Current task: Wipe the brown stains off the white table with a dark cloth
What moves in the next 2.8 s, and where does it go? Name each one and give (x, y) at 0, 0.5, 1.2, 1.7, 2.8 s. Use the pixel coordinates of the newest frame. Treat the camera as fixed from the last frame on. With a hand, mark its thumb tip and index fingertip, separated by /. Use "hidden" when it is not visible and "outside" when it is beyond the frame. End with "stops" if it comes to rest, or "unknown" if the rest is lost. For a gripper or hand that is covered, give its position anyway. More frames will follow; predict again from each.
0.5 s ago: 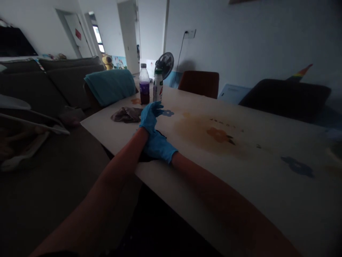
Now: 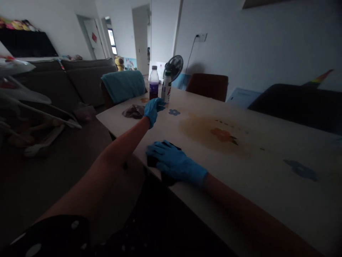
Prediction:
black wiping cloth: (163, 166) (232, 204) (177, 150) (165, 128) (261, 182)
right hand: (155, 164)/(145, 153) (232, 209)/(217, 191) (170, 144)/(166, 137) (161, 119)/(162, 115) (254, 171)/(246, 155)

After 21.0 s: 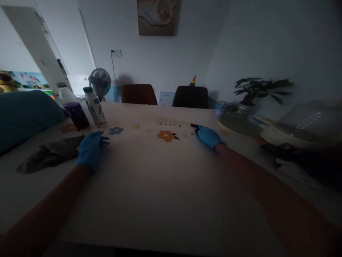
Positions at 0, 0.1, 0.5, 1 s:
black wiping cloth: (198, 131) (198, 130) (165, 136) (114, 133)
right hand: (198, 130)/(197, 128) (198, 131)/(196, 129) (161, 139)/(158, 132) (109, 134)/(109, 132)

